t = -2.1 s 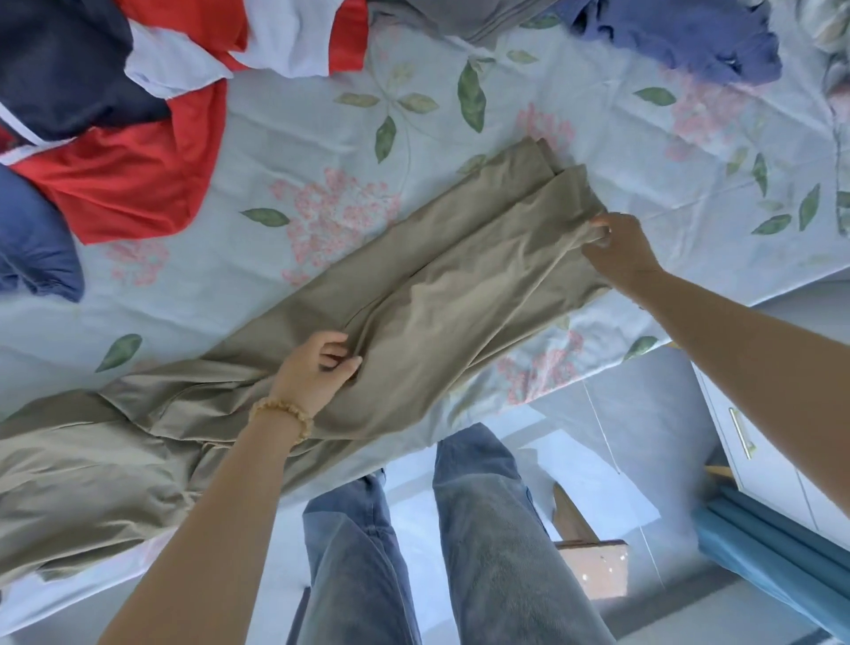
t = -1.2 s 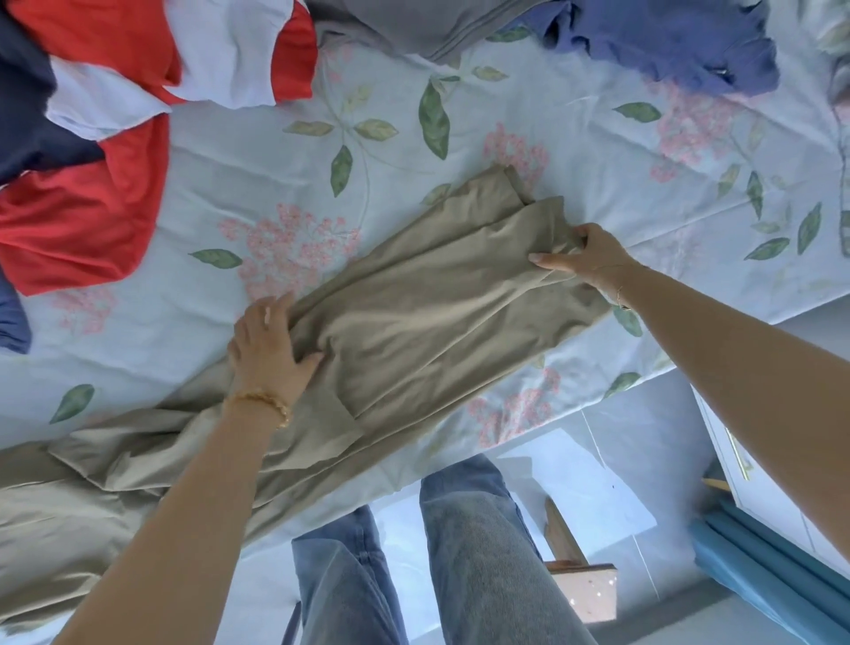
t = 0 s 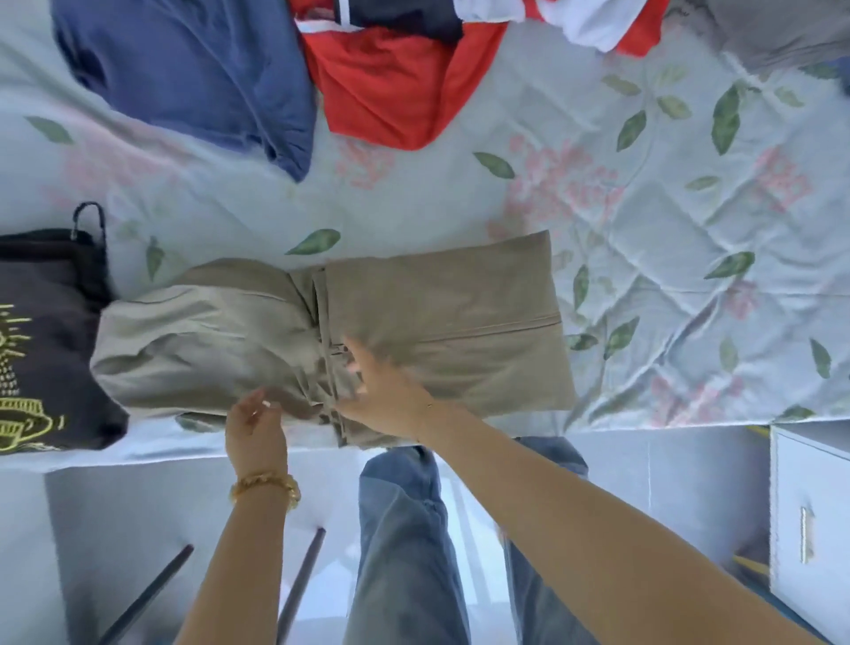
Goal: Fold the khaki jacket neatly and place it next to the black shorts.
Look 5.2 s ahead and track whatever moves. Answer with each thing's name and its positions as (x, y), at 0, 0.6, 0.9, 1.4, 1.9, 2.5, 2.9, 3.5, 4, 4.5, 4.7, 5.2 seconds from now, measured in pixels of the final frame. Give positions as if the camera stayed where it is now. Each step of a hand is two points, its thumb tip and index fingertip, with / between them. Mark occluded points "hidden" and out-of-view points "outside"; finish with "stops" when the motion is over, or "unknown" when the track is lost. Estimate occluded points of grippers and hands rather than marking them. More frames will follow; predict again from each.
khaki hooded jacket: (379, 339) (363, 346) (363, 351) (427, 342) (439, 341) (434, 335) (444, 335) (383, 367) (117, 494) (231, 342) (235, 341) (223, 314)
left hand: (276, 407)/(264, 390) (149, 363)/(173, 354) (156, 351)/(159, 359) (373, 350)/(383, 324) (439, 409)/(433, 326) (311, 291)/(299, 270) (341, 277)/(325, 281) (242, 341)/(264, 349) outside (131, 326)/(116, 303) (150, 299)/(125, 289) (117, 240)/(106, 244)
right hand: (338, 403)/(343, 338) (386, 402)/(357, 347) (388, 352)/(376, 335) (458, 358)/(482, 319) (524, 284)/(525, 292) (405, 430)/(379, 378) (364, 442)/(332, 394) (408, 446)/(372, 419) (176, 489)/(113, 489) (292, 267)/(291, 277) (260, 274)/(277, 280) (237, 220)/(259, 218)

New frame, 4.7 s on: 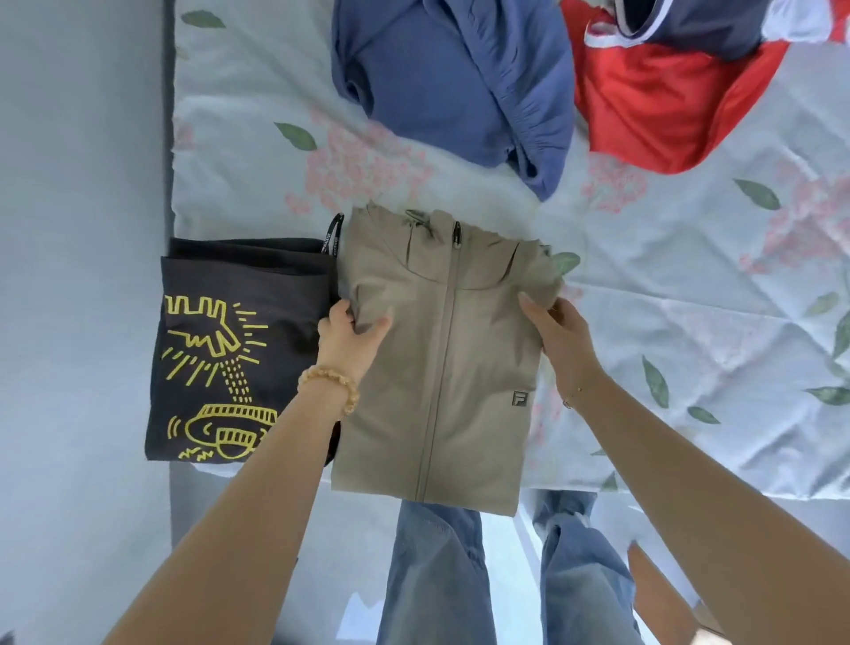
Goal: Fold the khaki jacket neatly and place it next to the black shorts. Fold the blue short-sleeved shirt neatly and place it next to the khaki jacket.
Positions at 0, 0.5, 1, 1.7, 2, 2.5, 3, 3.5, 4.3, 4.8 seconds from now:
khaki hooded jacket: (441, 359) (429, 328) (432, 331) (432, 327) (433, 329) (447, 318) stops
left hand: (390, 312)/(348, 298) (369, 250)/(346, 252) (389, 235)/(368, 248) (368, 401)/(338, 381) (353, 425)/(348, 441) (417, 388)/(410, 347) (432, 328)/(405, 273) (592, 385)/(574, 303) outside outside
right hand: (521, 296)/(521, 302) (493, 237)/(502, 235) (501, 225)/(495, 219) (496, 400)/(501, 394) (486, 444)/(491, 458) (481, 378)/(492, 324) (463, 322)/(479, 268) (641, 400)/(673, 341) outside outside

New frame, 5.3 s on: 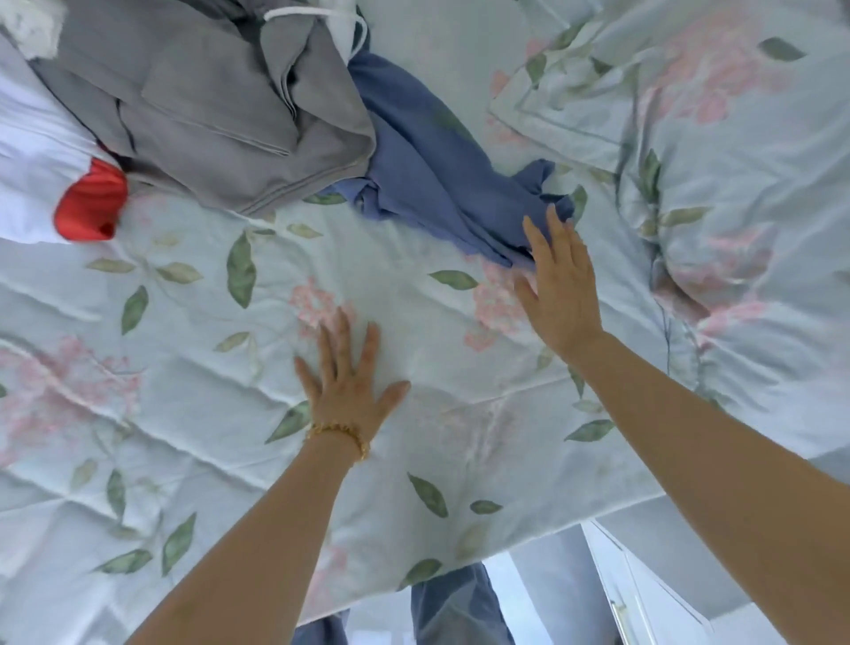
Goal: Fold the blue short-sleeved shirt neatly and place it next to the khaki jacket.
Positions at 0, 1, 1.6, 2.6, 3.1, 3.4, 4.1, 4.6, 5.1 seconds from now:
blue short-sleeved shirt: (438, 173) (254, 492) hidden hidden hidden hidden (363, 419) (239, 408) (254, 390)

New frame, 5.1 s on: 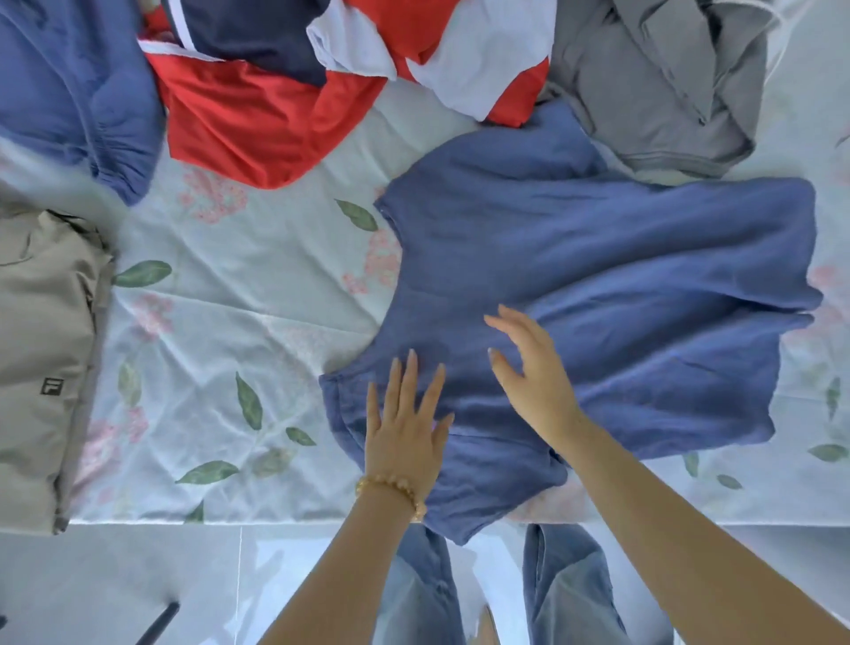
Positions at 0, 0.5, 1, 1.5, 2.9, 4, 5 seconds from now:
blue short-sleeved shirt: (571, 306) (571, 306) (600, 324) (592, 326) (645, 303) (603, 294) (598, 303)
left hand: (442, 415)/(434, 368) (583, 475)/(595, 439) (608, 468)/(622, 452) (593, 528)/(618, 502) (658, 403)/(680, 402) (694, 422)/(687, 363) (374, 445)/(401, 394)
right hand: (493, 352)/(486, 320) (725, 468)/(712, 466) (768, 458)/(760, 441) (757, 503)/(736, 512) (841, 414)/outside (788, 418)/(791, 429) (500, 449)/(501, 465)

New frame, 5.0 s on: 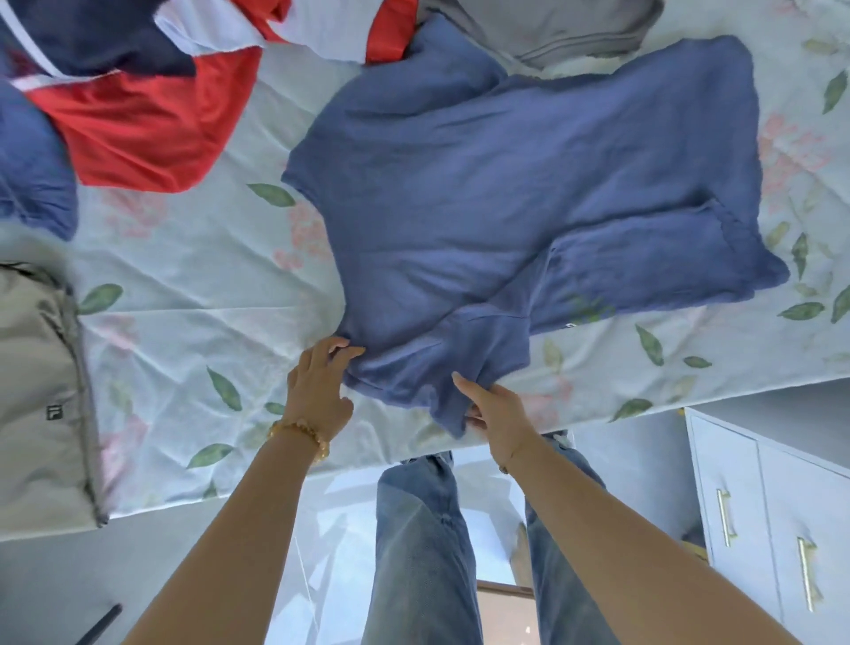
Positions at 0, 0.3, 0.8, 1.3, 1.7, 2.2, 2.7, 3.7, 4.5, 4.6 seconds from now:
blue short-sleeved shirt: (525, 219) (505, 196) (502, 200) (512, 199) (495, 247) (503, 247) (516, 251) (520, 262) stops
left hand: (340, 403)/(356, 352) (357, 390)/(350, 352) (319, 341)/(308, 350) (311, 344)/(312, 341) (285, 416)/(282, 411) (479, 425)/(480, 420) (576, 360)/(570, 363) (338, 408)/(346, 404) (400, 292)/(382, 284) (399, 304)/(397, 301)
right hand: (452, 381)/(456, 395) (438, 302)/(437, 309) (424, 260)/(418, 257) (503, 288)/(497, 289) (489, 379)/(486, 378) (615, 348)/(593, 344) (725, 308)/(715, 305) (497, 400)/(492, 404) (475, 303)/(483, 302) (481, 311)/(478, 304)

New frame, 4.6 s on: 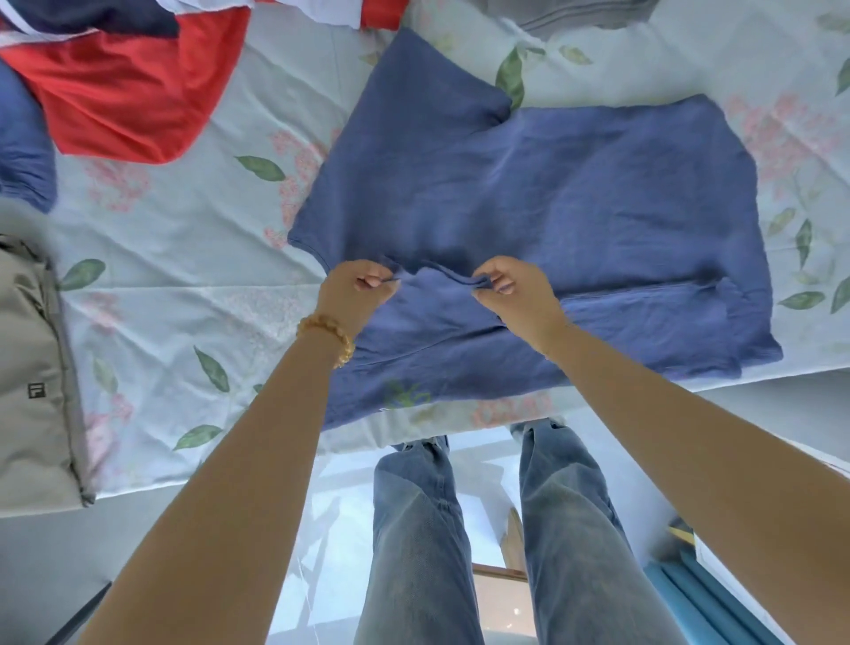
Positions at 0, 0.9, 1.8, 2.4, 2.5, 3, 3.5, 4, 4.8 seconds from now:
blue short-sleeved shirt: (525, 239) (524, 239) (533, 257) (544, 252) (541, 254) (568, 246) (535, 280) (533, 290) (532, 271)
left hand: (394, 283)/(392, 280) (357, 408)/(367, 402) (563, 137)/(557, 97) (559, 113)/(544, 122) (555, 109)/(538, 119) (586, 130)/(573, 131) (566, 286)/(573, 278) (615, 223)/(603, 206) (592, 321)/(602, 288)
right hand: (479, 292)/(475, 285) (494, 405)/(467, 382) (701, 123)/(695, 74) (723, 117)/(777, 111) (723, 107)/(745, 106) (777, 129)/(787, 113) (772, 287)/(754, 280) (725, 219)/(701, 193) (740, 250)/(775, 278)

